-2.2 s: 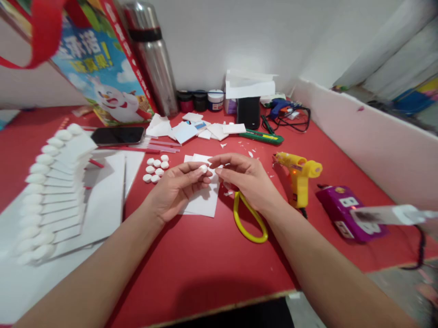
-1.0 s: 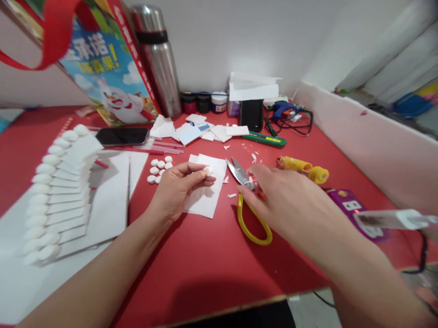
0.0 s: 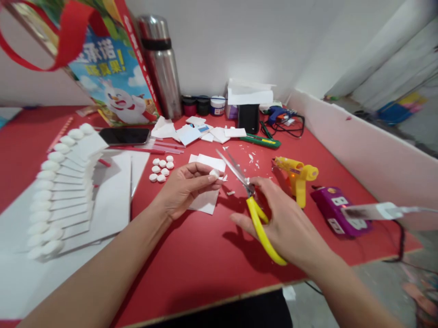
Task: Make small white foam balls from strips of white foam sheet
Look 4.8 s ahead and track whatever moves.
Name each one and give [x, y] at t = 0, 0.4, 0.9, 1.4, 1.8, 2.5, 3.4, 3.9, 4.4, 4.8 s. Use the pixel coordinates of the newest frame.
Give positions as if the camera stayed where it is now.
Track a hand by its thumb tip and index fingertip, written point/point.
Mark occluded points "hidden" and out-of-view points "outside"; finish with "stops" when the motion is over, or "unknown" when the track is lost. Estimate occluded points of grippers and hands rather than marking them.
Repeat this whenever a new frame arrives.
small white foam ball: [214, 173] [216, 176] [215, 177] [218, 177] [211, 171] [211, 164] [208, 167] [206, 169] [205, 166] [207, 165]
scissors with yellow and red handles: [252, 200] [242, 202] [243, 203] [261, 188] [251, 177] [248, 201] stops
left hand: [218, 177]/[212, 173] [220, 181]/[212, 175] [219, 181]/[216, 177] [218, 180]/[218, 173] [215, 173]/[211, 170] [206, 167]/[207, 157] [209, 168]/[212, 164] [208, 171]/[212, 164] [209, 173]/[209, 160] [208, 165]/[210, 170]
right hand: [235, 214]/[249, 187] [222, 220]/[240, 191] [231, 210]/[241, 193] [254, 189]/[262, 188] [242, 176]/[249, 182] [212, 163]/[209, 165] [210, 164]/[213, 169] [207, 168]/[210, 169] [209, 166]/[212, 166] [208, 169]/[207, 162]

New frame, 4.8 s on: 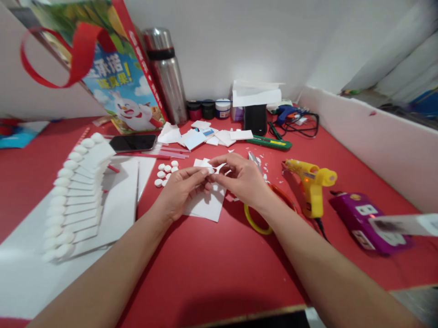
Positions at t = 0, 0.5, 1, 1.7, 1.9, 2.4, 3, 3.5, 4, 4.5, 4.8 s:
small white foam ball: [210, 170] [210, 171] [213, 174] [207, 170] [205, 168] [210, 173] [180, 174] [174, 178] [174, 178] hidden hidden
thin white foam sheet: [209, 198] [209, 198] [209, 198] [209, 198] [209, 198] [209, 198] [209, 198] [209, 198] [209, 198] [209, 198] [212, 178]
left hand: [211, 170]/[213, 175] [211, 172]/[213, 166] [209, 176]/[220, 168] [209, 169]/[212, 170] [202, 168]/[210, 171] [207, 169]/[212, 175] [237, 219]/[247, 221] [236, 219]/[247, 222] [234, 212]/[242, 218] [200, 165]/[193, 173] [188, 158]/[182, 167]
right hand: [211, 174]/[210, 167] [210, 171]/[215, 170] [212, 173]/[217, 177] [215, 165]/[215, 173] [216, 165]/[216, 161] [214, 175]/[208, 173] [185, 177]/[182, 179] [185, 177]/[183, 179] [187, 171]/[190, 176] [240, 180]/[241, 192] [193, 212]/[204, 195]

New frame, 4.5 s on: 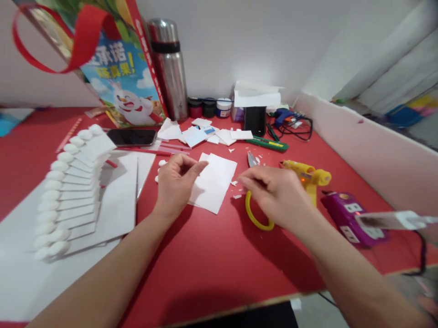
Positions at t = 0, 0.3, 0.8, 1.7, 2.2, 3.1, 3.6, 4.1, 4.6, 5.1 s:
thin white foam sheet: [214, 182] [216, 176] [215, 179] [213, 180] [213, 180] [213, 177] [215, 180] [226, 173] [216, 161] [215, 164]
left hand: [205, 163]/[197, 170] [194, 155]/[187, 164] [196, 155]/[193, 164] [196, 157]/[194, 142] [194, 157]/[194, 147] [197, 159]/[199, 151] [200, 159]/[198, 151] [206, 160]/[208, 148] [210, 167]/[211, 170] [206, 168]/[210, 169]
right hand: [244, 178]/[244, 189] [196, 208]/[206, 192] [211, 198]/[211, 203] [202, 204]/[206, 193] [209, 200]/[209, 198] [204, 207]/[205, 202] [207, 198]/[209, 205] [230, 168]/[229, 170] [236, 159]/[243, 172] [248, 151]/[244, 156]

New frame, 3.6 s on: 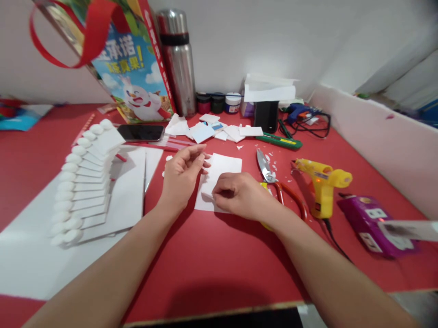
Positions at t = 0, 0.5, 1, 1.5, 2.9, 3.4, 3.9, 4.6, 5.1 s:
thin white foam sheet: [222, 178] [235, 170] [224, 157] [222, 161] [217, 170] [220, 172] [232, 183] [236, 183] [238, 186]
left hand: [207, 156]/[206, 147] [213, 156]/[216, 144] [217, 164]/[218, 167] [213, 165]/[217, 166] [213, 158]/[217, 166] [207, 152]/[207, 149] [213, 161]/[214, 158] [205, 160]/[215, 156] [208, 153]/[220, 162]
right hand: [213, 195]/[216, 203] [238, 165]/[237, 168] [245, 156]/[252, 170] [258, 149]/[253, 153] [235, 168]/[220, 166] [230, 166]/[232, 179] [232, 168]/[227, 158] [241, 167]/[233, 163] [243, 169]/[235, 169]

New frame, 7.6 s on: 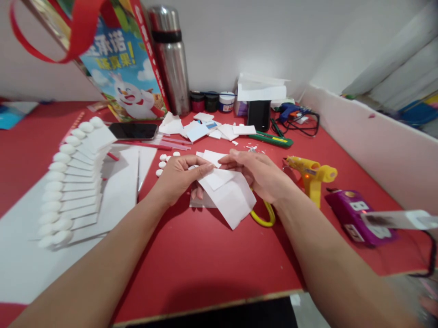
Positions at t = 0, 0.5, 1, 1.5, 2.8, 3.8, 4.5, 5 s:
thin white foam sheet: [229, 191] [230, 180] [234, 179] [245, 198] [232, 174] [235, 179] [236, 185] [237, 193]
left hand: [215, 166]/[213, 172] [212, 167]/[217, 160] [206, 163]/[213, 161] [217, 176]/[223, 170] [214, 167]/[216, 160] [209, 166]/[216, 158] [210, 165]/[214, 162] [217, 172]/[221, 165]
right hand: [227, 156]/[223, 163] [227, 171]/[223, 163] [236, 169]/[231, 163] [234, 154]/[226, 167] [226, 166]/[223, 167] [229, 168]/[225, 157] [236, 175]/[227, 170] [219, 182]/[207, 182]

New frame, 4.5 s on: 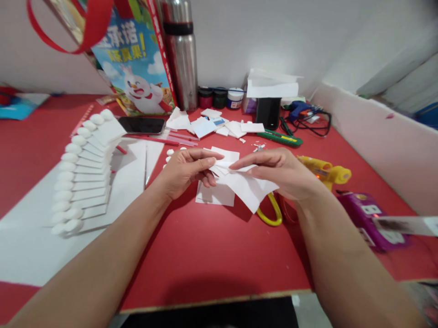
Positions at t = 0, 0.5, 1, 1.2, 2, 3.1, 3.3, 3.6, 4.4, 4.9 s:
thin white foam sheet: [245, 183] [246, 191] [242, 178] [241, 177] [248, 193] [249, 186] [248, 186] [247, 185] [248, 188] [225, 174]
left hand: [220, 162]/[223, 158] [227, 169]/[230, 162] [216, 168]/[223, 162] [218, 166]/[223, 161] [222, 164]/[227, 163] [228, 182]/[222, 186] [226, 182]/[220, 188] [223, 173]/[226, 188] [225, 182]/[218, 189] [219, 169]/[223, 188]
right hand: [246, 173]/[236, 167] [229, 179]/[216, 179] [239, 174]/[226, 162] [238, 173]/[226, 162] [224, 179]/[226, 186] [229, 176]/[236, 187] [231, 177]/[242, 185] [232, 178]/[234, 186] [231, 180]/[237, 187] [234, 175]/[236, 186]

